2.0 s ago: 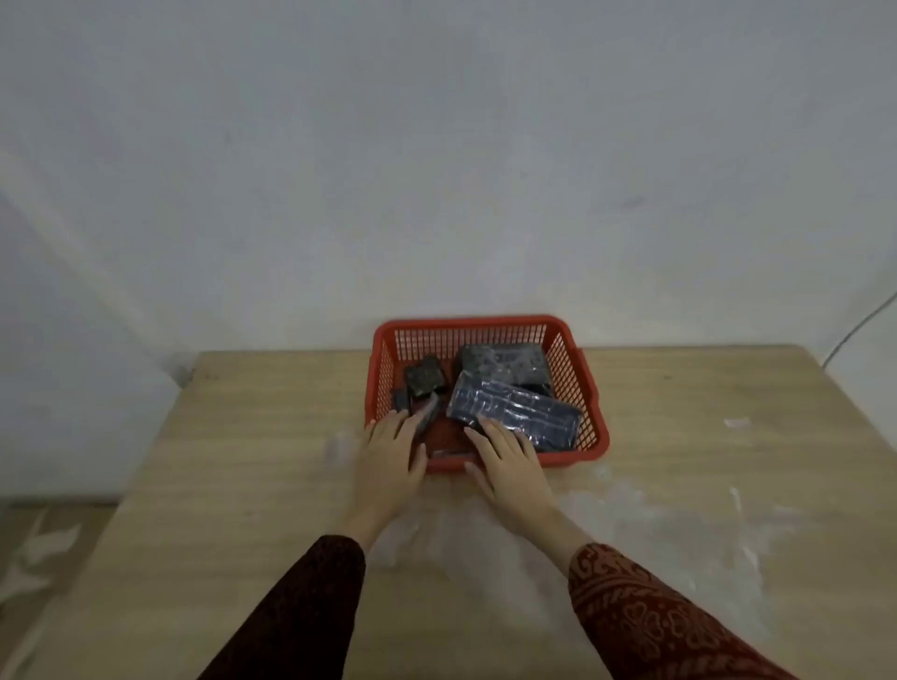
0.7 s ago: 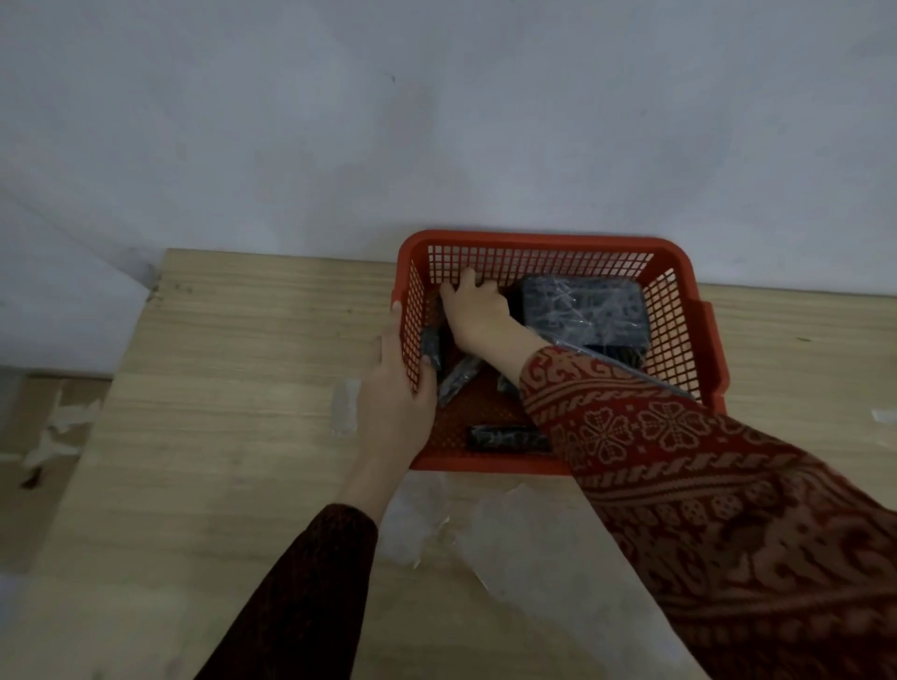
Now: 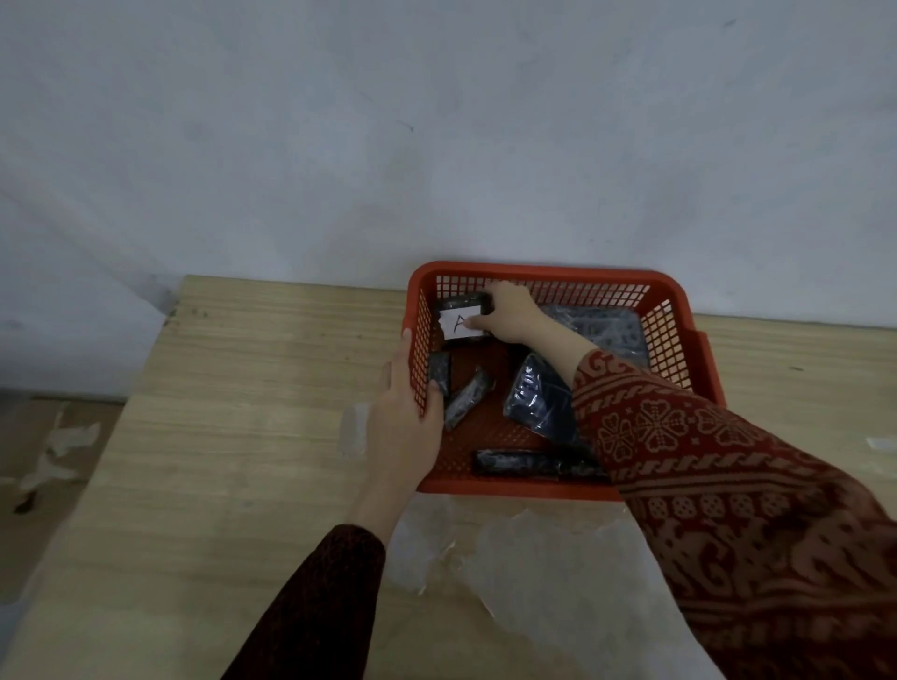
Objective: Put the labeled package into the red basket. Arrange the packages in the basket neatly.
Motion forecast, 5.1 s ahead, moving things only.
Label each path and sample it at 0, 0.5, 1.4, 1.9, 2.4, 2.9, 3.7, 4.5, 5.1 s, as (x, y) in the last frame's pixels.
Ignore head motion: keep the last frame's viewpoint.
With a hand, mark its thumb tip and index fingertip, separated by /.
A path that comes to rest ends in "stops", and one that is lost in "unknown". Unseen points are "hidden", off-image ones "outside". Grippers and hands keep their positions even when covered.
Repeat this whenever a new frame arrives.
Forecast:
long flat black package: (549, 401) (549, 401) (623, 405) (757, 577) (729, 607) stops
short narrow black package: (468, 397) (468, 397) (468, 397) (468, 397) (468, 397) (468, 397) (468, 397) (468, 397) (455, 380)
left hand: (431, 383)/(404, 330) (432, 386)/(404, 331) (495, 484)/(487, 498) (497, 483)/(487, 503) (498, 480)/(500, 484) (430, 393)/(412, 344) stops
right hand: (462, 323)/(481, 301) (474, 325)/(494, 306) (606, 456)/(629, 378) (722, 561)/(793, 553) (653, 479)/(671, 443) (435, 397)/(435, 365) (455, 353)/(458, 352) (476, 355)/(477, 336) (468, 379)/(457, 359)

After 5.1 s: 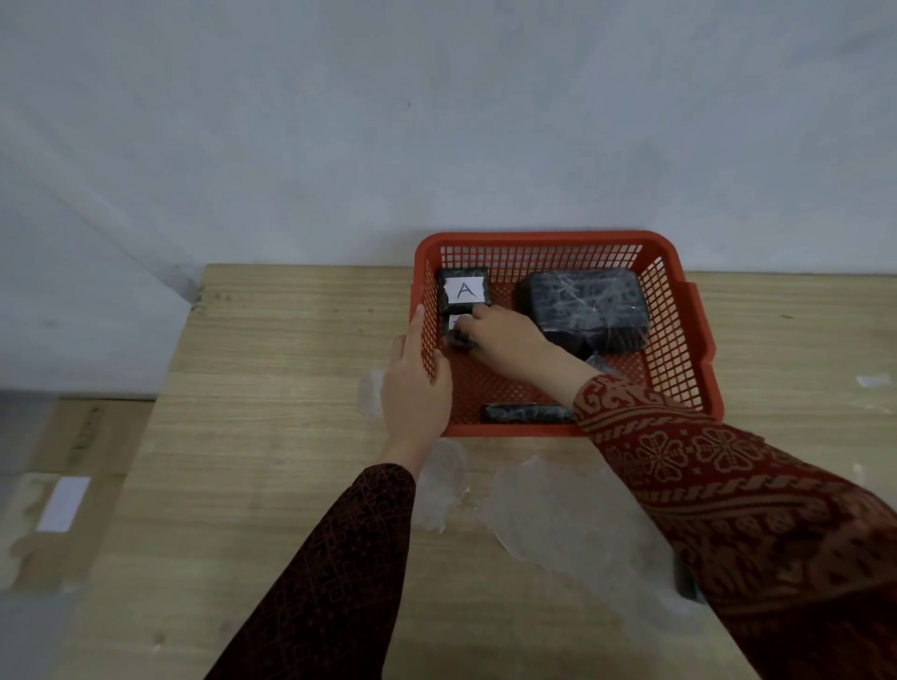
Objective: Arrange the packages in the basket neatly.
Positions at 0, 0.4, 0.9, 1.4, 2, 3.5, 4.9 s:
small rectangular black package: (603, 366) (603, 366) (605, 379) (603, 377) (529, 365) (473, 368) (473, 368)
left hand: (436, 351)/(416, 303) (435, 352)/(417, 305) (481, 367)/(482, 351) (532, 416)/(525, 430) (500, 425)/(499, 427) (447, 412)/(451, 402) (465, 394)/(464, 391)
right hand: (473, 340)/(462, 323) (463, 347)/(457, 324) (612, 398)/(614, 370) (609, 404)/(611, 368) (521, 374)/(520, 354) (547, 367)/(539, 377) (565, 351)/(562, 349)

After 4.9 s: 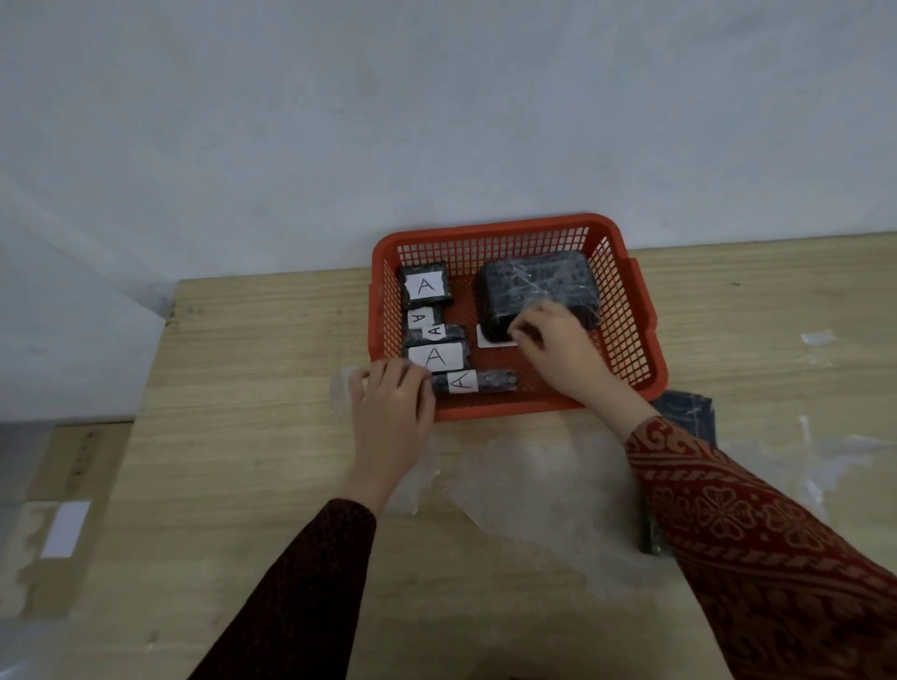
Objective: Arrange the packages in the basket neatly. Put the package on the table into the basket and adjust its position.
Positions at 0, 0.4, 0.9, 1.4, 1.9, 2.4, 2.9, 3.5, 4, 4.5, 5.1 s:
long flat black package: (676, 463) (676, 463) (676, 463) (676, 463) (676, 463) (676, 463) (710, 478) (706, 404) (559, 320) (538, 313) (529, 340)
large thick black package: (537, 293) (537, 292) (535, 280) (536, 282) (531, 275) (552, 276) (560, 284) stops
left hand: (423, 382)/(424, 379) (508, 325)/(489, 286) (481, 284)/(462, 267) (490, 297)/(468, 264) (517, 307)/(487, 271) (542, 312)/(535, 274) (668, 466)/(696, 426) (651, 342)/(629, 294) (503, 348)/(468, 314) (523, 276)/(503, 247) (487, 344)/(469, 342)
right hand: (516, 335)/(514, 333) (564, 326)/(586, 283) (566, 314)/(590, 254) (573, 276)/(604, 252) (547, 293)/(567, 257) (631, 418)/(631, 389) (680, 525)/(718, 484) (813, 422)/(744, 405) (609, 324)/(632, 298) (556, 267)/(563, 217) (575, 377)/(546, 297)

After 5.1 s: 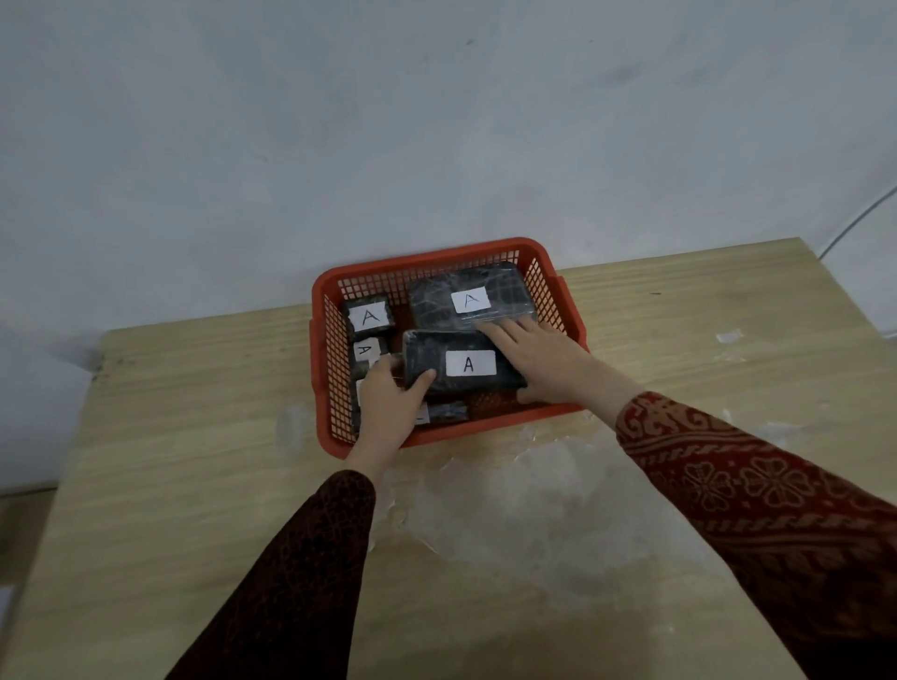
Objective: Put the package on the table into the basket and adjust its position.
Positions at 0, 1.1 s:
left hand: (430, 371)/(413, 370) (445, 378)/(440, 381)
right hand: (518, 395)/(483, 320) (491, 385)/(506, 371)

